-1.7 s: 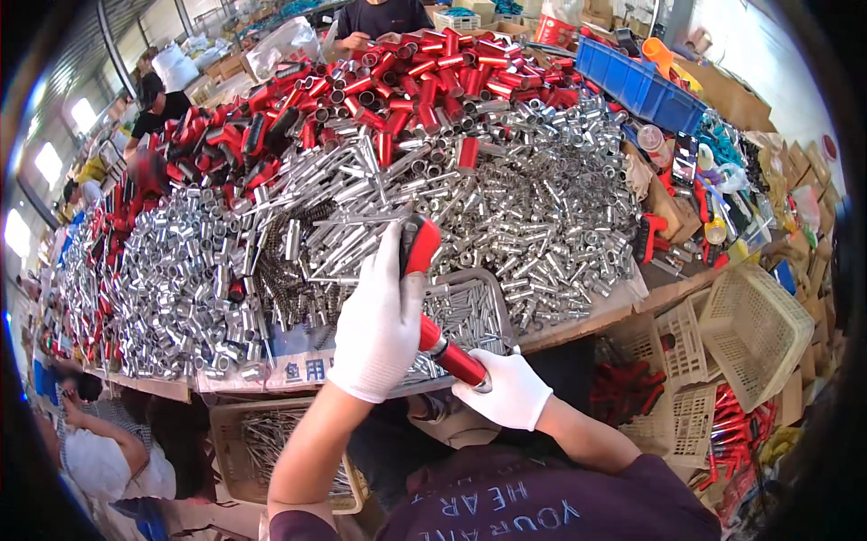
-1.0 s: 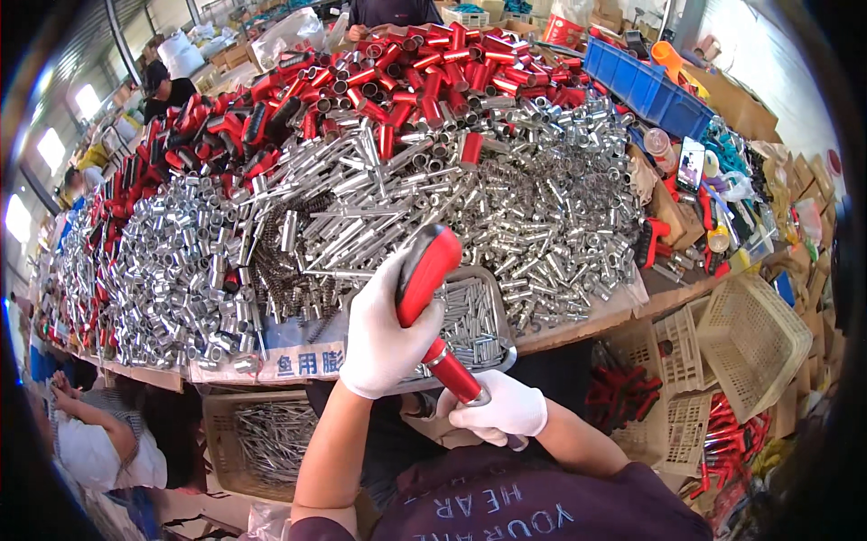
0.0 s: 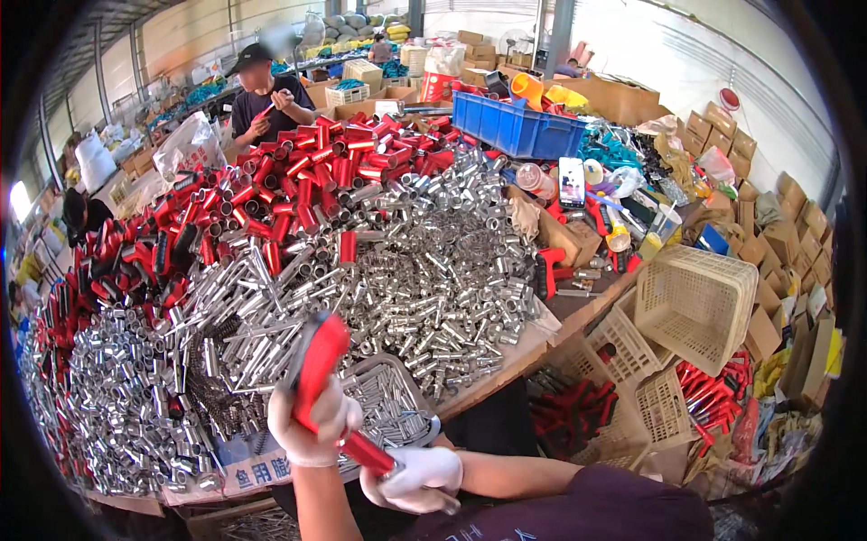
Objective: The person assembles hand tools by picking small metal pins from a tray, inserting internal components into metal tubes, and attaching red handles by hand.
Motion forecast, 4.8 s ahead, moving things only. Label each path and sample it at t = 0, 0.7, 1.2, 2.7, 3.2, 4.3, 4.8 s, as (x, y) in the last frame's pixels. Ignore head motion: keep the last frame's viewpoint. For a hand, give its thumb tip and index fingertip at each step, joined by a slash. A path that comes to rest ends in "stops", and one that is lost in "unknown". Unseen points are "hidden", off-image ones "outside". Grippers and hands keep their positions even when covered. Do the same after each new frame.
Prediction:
red-handled metal tool: (349, 440) (351, 430) (363, 416) (447, 403) (434, 403) stops
short metal end cap: hidden hidden hidden (331, 356) (351, 425) (322, 438) (336, 438)
left hand: (268, 379)/(320, 362) (295, 353)/(326, 343) (309, 334)/(352, 340) (339, 359)/(324, 358) (360, 423)/(361, 426) (328, 449)/(321, 431) (339, 451)/(340, 427)
right hand: (386, 491)/(379, 500) (365, 469)/(383, 478) (382, 475)/(400, 492) (407, 397)/(383, 391) (418, 400)/(395, 397) (380, 413)/(362, 415) (370, 434)/(363, 417)

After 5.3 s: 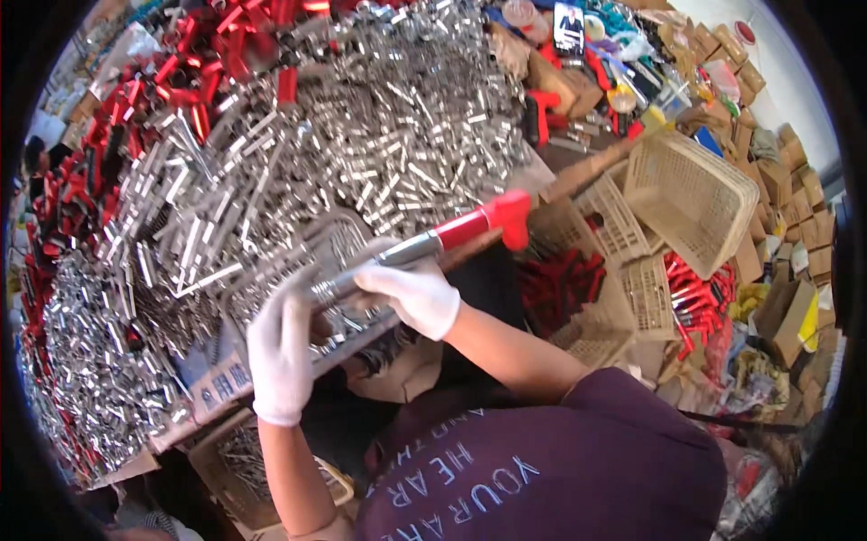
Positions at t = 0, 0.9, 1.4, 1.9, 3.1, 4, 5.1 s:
red-handled metal tool: (431, 242) (446, 223) (471, 203) (440, 341) hidden hidden (402, 361)
short metal end cap: (324, 292) (359, 287) hidden hidden hidden hidden hidden
left hand: (320, 320)/(302, 272) (373, 294)/(356, 243) (397, 310)/(388, 306) (388, 376)/(381, 358) (359, 350)/(354, 336) (427, 354)/(411, 338) (415, 412)/(403, 401)
right hand: (362, 273)/(355, 261) (394, 240)/(386, 245) (388, 282)/(393, 280) (473, 344)/(454, 326) (373, 350)/(371, 336) (389, 371)/(379, 345) (436, 293)/(422, 301)

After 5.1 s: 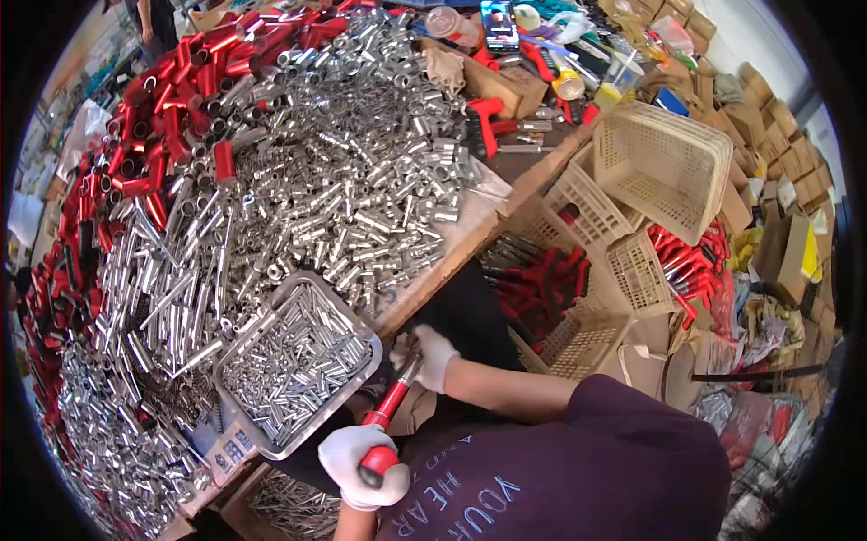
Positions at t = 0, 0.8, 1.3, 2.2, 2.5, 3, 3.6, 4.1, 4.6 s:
slim metal rod: hidden hidden hidden (298, 331) (304, 331) (304, 318) (313, 369) (304, 382) hidden
silver metal tube: hidden hidden hidden hidden hidden (244, 374) (315, 413) (312, 406) (284, 431)
left hand: (402, 459)/(390, 448) (401, 422)/(384, 388) (225, 273)/(213, 271) (123, 221)/(128, 210) (130, 213)/(135, 212) (250, 378)/(228, 364) (352, 411)/(342, 400) (322, 400)/(308, 382) (205, 412)/(203, 393)
right hand: (415, 325)/(403, 335) (516, 287)/(507, 269) (444, 358)/(444, 364) (312, 310)/(302, 320) (313, 313)/(305, 323) (318, 283)/(304, 306) (297, 388)/(276, 391) (299, 384)/(271, 359) (321, 418)/(343, 428)

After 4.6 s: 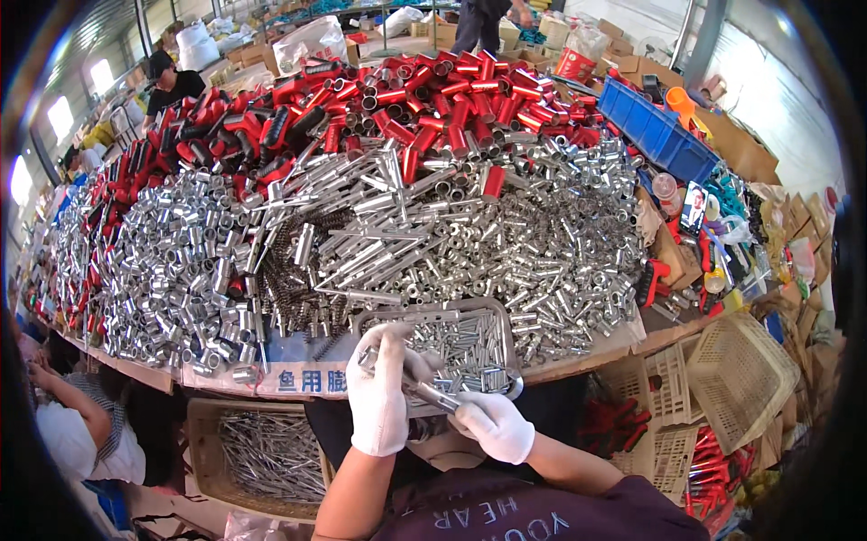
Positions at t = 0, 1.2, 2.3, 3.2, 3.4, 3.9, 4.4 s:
silver metal tube: (433, 395) (431, 370) (437, 404) (438, 381) (440, 384) (338, 217) hidden
left hand: (398, 336)/(399, 322) (419, 381)/(413, 366) (431, 424)/(422, 407) (433, 395)/(428, 383) (438, 397)/(429, 387) (337, 240)/(339, 254) (308, 162)/(301, 159)
right hand: (459, 405)/(460, 424) (510, 363)/(498, 345) (457, 406)/(447, 394) (466, 383)/(451, 372) (463, 383)/(448, 369) (463, 355)/(450, 355) (465, 355)/(450, 357)

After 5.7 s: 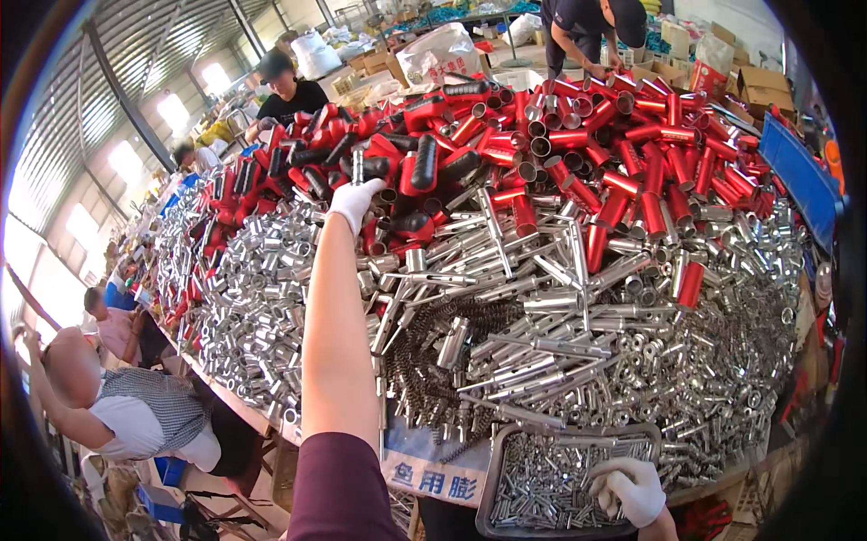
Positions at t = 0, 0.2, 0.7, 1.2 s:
silver metal tube: (358, 168) (372, 173) (363, 246) (561, 503)
long steel barrel tube: hidden hidden (426, 240) (614, 508)
left hand: (382, 183)/(377, 191) (402, 182)/(393, 194) (402, 270)/(392, 278) (564, 530)/(546, 523)
right hand: (613, 478)/(594, 477) (607, 474)/(592, 471) (602, 480)/(588, 473) (634, 495)/(641, 475)

